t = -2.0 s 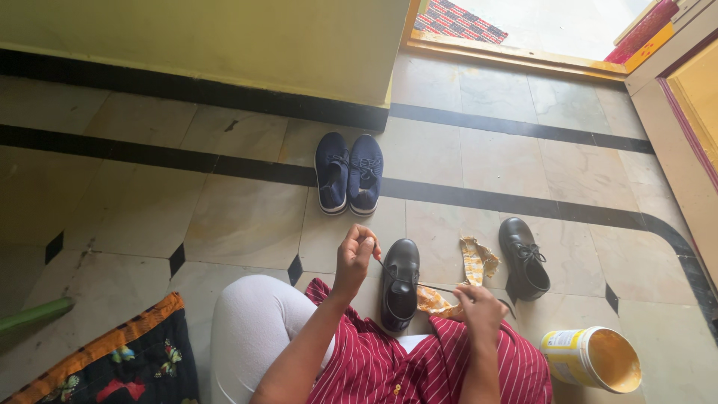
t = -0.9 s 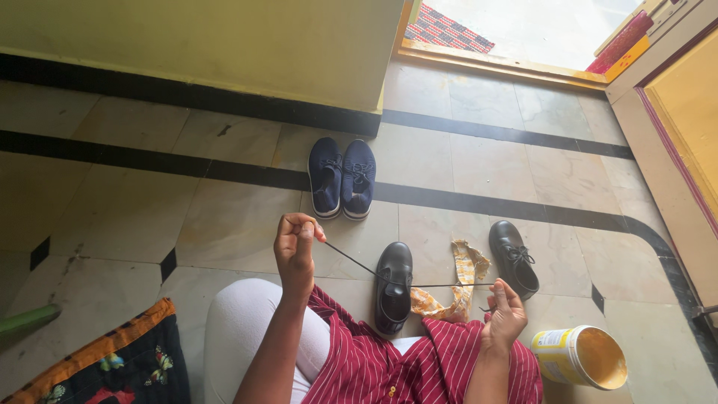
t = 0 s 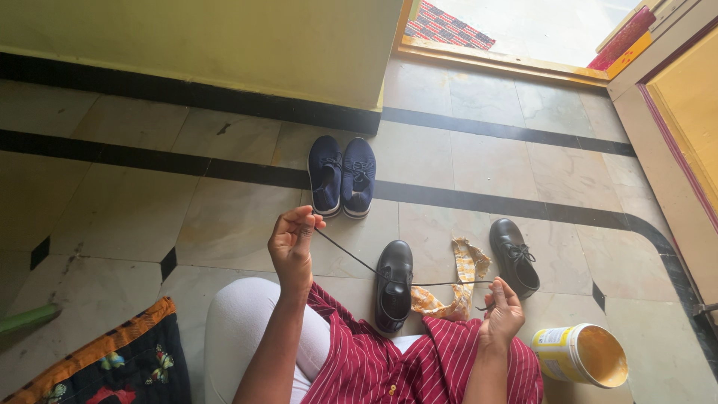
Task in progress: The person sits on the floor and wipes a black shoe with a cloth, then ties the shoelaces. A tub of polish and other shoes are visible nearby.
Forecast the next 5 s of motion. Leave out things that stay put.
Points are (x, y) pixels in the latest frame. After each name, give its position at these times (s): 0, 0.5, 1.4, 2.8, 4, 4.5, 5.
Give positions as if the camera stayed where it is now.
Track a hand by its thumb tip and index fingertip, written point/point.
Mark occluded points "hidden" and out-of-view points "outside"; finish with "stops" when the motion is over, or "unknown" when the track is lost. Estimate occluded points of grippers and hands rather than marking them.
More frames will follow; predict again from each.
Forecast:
left hand: (312, 219)/(310, 210) (317, 221)/(313, 211) (305, 221)/(304, 209) (305, 225)/(301, 215) (297, 223)/(285, 217) (295, 224)/(283, 220) (361, 252)/(357, 245)
right hand: (495, 283)/(499, 281) (494, 283)/(498, 280) (506, 285)/(509, 282) (504, 286)/(506, 281) (500, 284)/(504, 280) (512, 285)/(518, 281) (510, 291)/(514, 288)

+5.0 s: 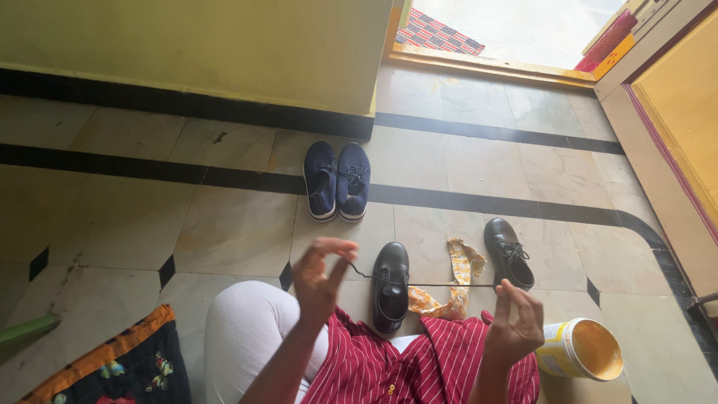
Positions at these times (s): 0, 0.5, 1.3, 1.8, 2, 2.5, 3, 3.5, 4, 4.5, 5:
black leather shoe: (389, 287) (389, 287) (389, 287) (389, 287) (389, 287) (389, 287) (389, 287) (389, 287) (400, 284) stops
black shoelace: (404, 283) (432, 292) (457, 316) (455, 320) (456, 323) (453, 329) (444, 333) (438, 338) (433, 346) (437, 354) (434, 347)
left hand: (353, 253)/(348, 247) (448, 322)/(449, 317) (462, 322)/(465, 314) (458, 329)/(461, 321) (454, 333)/(462, 324) (455, 340)/(462, 339) (443, 330)/(447, 331) (432, 327)/(439, 328) (427, 328)/(421, 329) (428, 333)/(426, 344) (428, 334)/(422, 338)
right hand: (502, 288)/(506, 285) (463, 302)/(470, 296) (471, 323)/(485, 319) (464, 330)/(471, 323) (462, 331)/(475, 319) (464, 337)/(474, 320) (437, 323)/(440, 318) (410, 321)/(401, 312) (372, 327)/(379, 307) (363, 330)/(363, 315) (364, 331)/(367, 314)

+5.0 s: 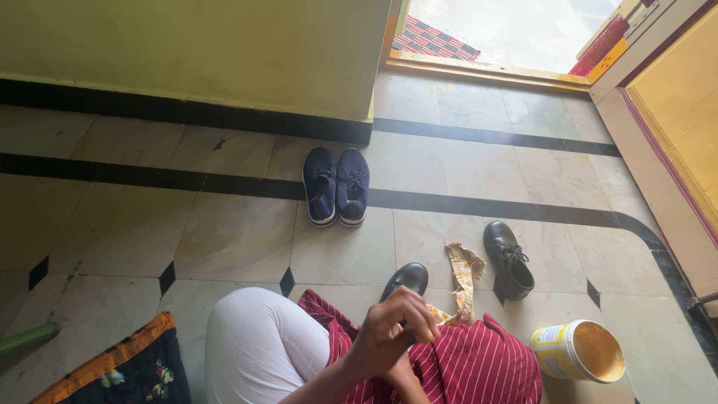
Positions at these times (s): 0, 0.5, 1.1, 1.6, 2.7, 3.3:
black shoelace: (433, 346) (403, 306) (398, 313) (402, 314) (431, 337) (433, 338)
left hand: (427, 333)/(421, 337) (401, 304)/(394, 296) (394, 302)/(394, 303) (399, 308)/(396, 306) (414, 325)/(422, 329) (421, 328)/(421, 331)
right hand: (365, 334)/(368, 318) (364, 349)/(377, 315) (359, 347)/(377, 311) (362, 348)/(376, 317) (392, 325)/(390, 315) (406, 320)/(418, 309)

